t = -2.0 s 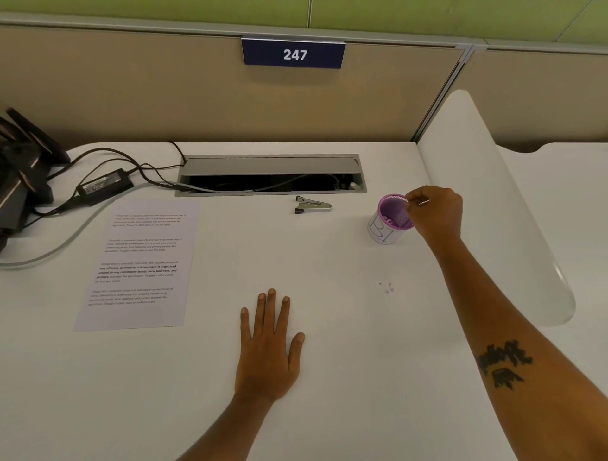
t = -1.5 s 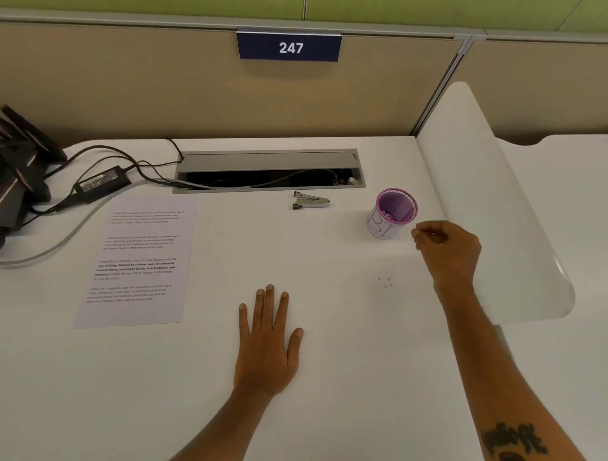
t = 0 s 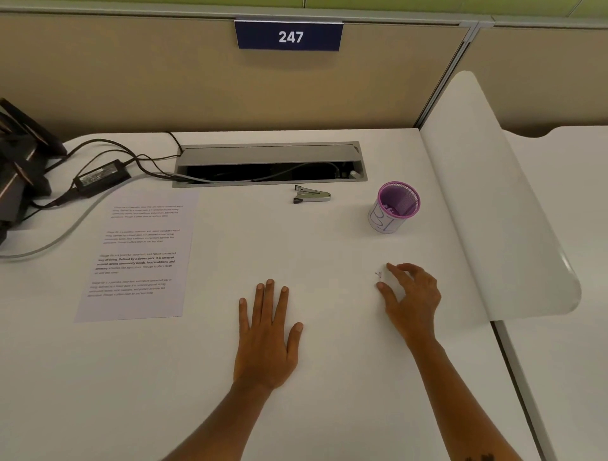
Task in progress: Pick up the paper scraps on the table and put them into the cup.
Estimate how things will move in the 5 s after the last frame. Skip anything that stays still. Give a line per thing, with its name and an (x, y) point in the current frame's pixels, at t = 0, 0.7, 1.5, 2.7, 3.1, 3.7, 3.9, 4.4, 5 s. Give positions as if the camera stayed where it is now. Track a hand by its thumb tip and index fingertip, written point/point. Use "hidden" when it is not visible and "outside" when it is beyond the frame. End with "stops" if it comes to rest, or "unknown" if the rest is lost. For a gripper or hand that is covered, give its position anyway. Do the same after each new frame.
bunch of tiny paper scraps: (380, 275) (377, 274) (384, 269) (408, 192) hidden hidden hidden hidden hidden
right hand: (382, 285)/(390, 268) (380, 273)/(382, 273) (399, 270)/(390, 272) (419, 196)/(412, 191) (406, 248)/(405, 243) (374, 289)/(379, 275) (377, 286)/(381, 274) (376, 273)/(376, 273) (376, 279)/(374, 278)

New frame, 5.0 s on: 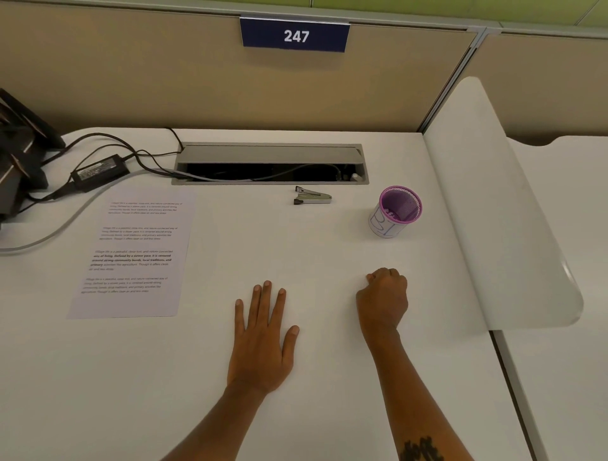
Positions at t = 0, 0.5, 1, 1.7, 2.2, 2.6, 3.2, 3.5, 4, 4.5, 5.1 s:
tiny paper scrap: (375, 278) (375, 278) (375, 278) (375, 278) (375, 278) (367, 280) (379, 265) (385, 257) (404, 191) hidden hidden
right hand: (375, 284)/(373, 283) (382, 288)/(376, 284) (417, 205)/(411, 208) (416, 200)/(414, 195) (382, 280)/(380, 279) (373, 281)/(374, 283) (380, 291)/(375, 287) (401, 275)/(391, 269) (410, 197)/(407, 197) (404, 217)/(402, 214) (375, 283)/(376, 285)

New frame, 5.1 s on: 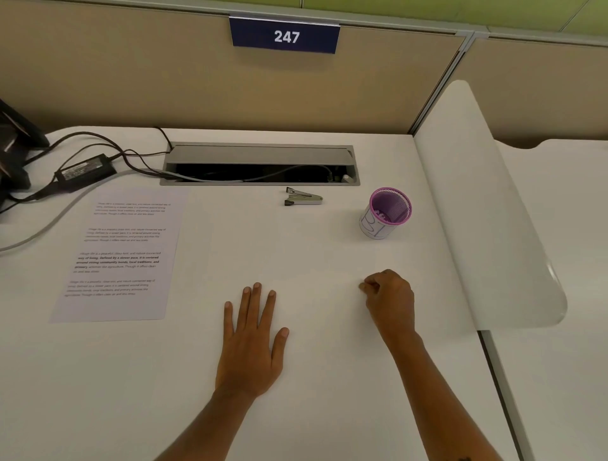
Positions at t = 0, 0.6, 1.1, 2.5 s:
right hand: (365, 284)/(367, 286) (371, 297)/(367, 292) (366, 291)/(362, 280) (401, 202)/(404, 199)

